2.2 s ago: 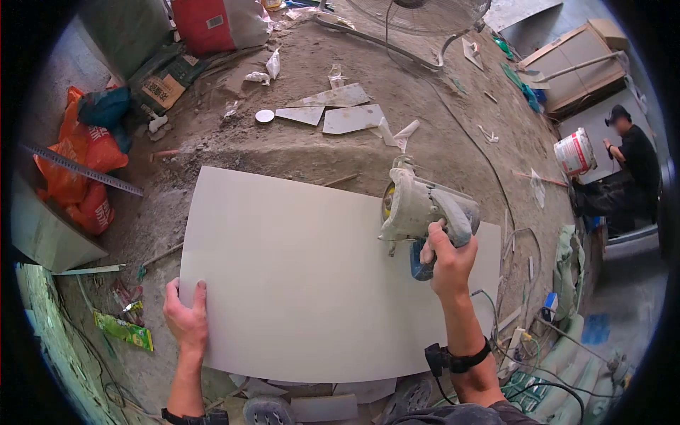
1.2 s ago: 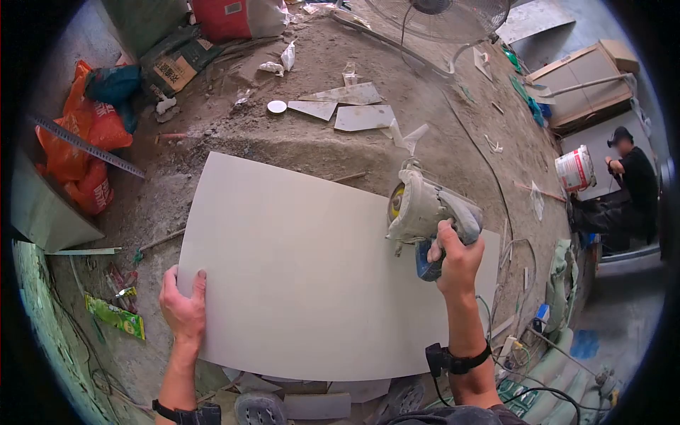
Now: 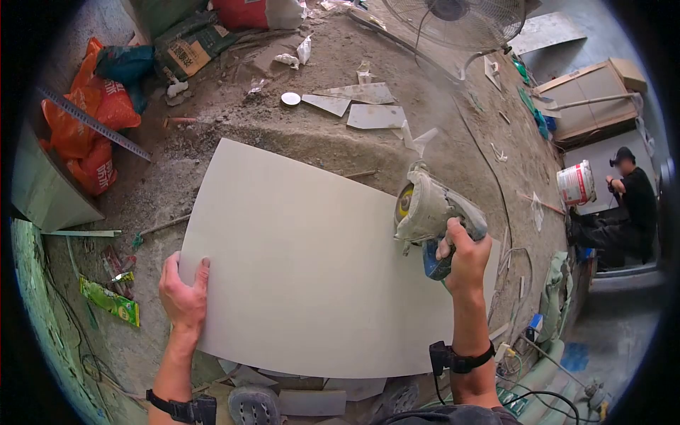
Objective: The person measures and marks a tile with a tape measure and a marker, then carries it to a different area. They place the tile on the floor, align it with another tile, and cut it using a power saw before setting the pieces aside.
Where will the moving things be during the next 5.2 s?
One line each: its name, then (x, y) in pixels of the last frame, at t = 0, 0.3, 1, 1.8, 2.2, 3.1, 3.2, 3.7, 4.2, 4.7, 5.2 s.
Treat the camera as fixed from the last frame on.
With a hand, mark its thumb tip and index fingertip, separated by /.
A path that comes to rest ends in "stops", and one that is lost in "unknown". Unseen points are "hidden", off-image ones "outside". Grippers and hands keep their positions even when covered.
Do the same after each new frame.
handheld power saw with blue handle: (438, 218) (437, 216) (435, 216) (434, 218) (433, 221) (439, 231) (440, 233) (435, 240) (432, 247) (430, 256) (429, 263)
right hand: (452, 219)/(452, 219) (452, 217)/(453, 219) (452, 216)/(451, 220) (450, 218)/(451, 221) (450, 222)/(450, 224) (449, 234)/(450, 236) (449, 235)/(450, 237) (448, 242)/(449, 244) (448, 250)/(448, 253) (446, 257)/(447, 261) (444, 266)/(445, 266)

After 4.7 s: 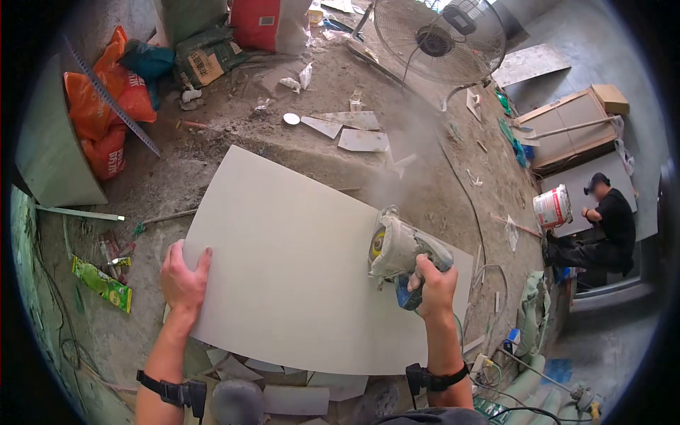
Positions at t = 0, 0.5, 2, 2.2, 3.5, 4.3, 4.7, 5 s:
handheld power saw with blue handle: (406, 254) (406, 260) (402, 278) (401, 281) (397, 295) (395, 305) (395, 309) (393, 311)
right hand: (420, 255)/(421, 259) (419, 262)/(420, 263) (418, 279)/(417, 284) (416, 283)/(416, 284) (414, 297)/(412, 301) (411, 309)/(411, 310) (410, 312)/(410, 316) (408, 315)/(408, 317)

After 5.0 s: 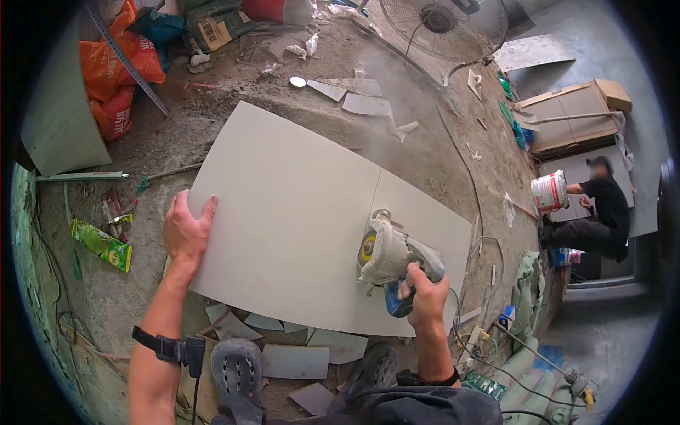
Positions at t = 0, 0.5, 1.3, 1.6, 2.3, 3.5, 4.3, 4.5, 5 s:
handheld power saw with blue handle: (396, 260) (397, 263) (393, 268) stops
right hand: (411, 265)/(411, 267) (410, 269)/(411, 270) (407, 275)/(408, 273) (407, 275)/(407, 273) (406, 279)/(407, 276) stops

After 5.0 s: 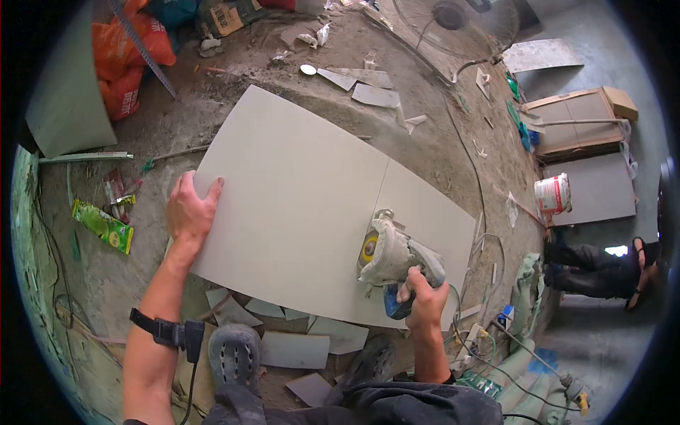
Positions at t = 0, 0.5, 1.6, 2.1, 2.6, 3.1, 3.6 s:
handheld power saw with blue handle: (397, 260) (465, 257) hidden (483, 278) (486, 279) (506, 274) (506, 274)
large off-white tile: (325, 217) (356, 230) (413, 243) (413, 243) (413, 243) (402, 239) (376, 241)
right hand: (412, 269)/(413, 270) (498, 268)/(494, 261) unknown

